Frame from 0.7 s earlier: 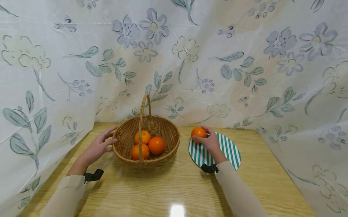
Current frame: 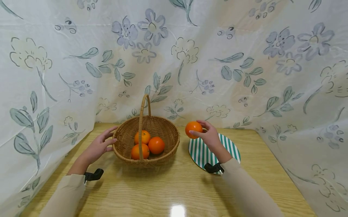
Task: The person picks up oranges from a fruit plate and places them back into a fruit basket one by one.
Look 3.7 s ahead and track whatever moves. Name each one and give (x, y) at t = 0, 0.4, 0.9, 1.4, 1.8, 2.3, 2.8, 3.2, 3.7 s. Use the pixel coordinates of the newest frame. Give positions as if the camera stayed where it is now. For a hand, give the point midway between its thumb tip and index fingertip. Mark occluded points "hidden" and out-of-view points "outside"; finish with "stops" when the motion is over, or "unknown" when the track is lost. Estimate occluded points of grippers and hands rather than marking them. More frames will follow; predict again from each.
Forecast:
orange: (194, 130) (187, 129) (176, 127) (166, 124) (161, 121) (156, 122) (154, 125) (154, 129) (154, 128)
right hand: (195, 126) (189, 125) (176, 123) (165, 119) (160, 117) (155, 118) (152, 121) (153, 125) (154, 125)

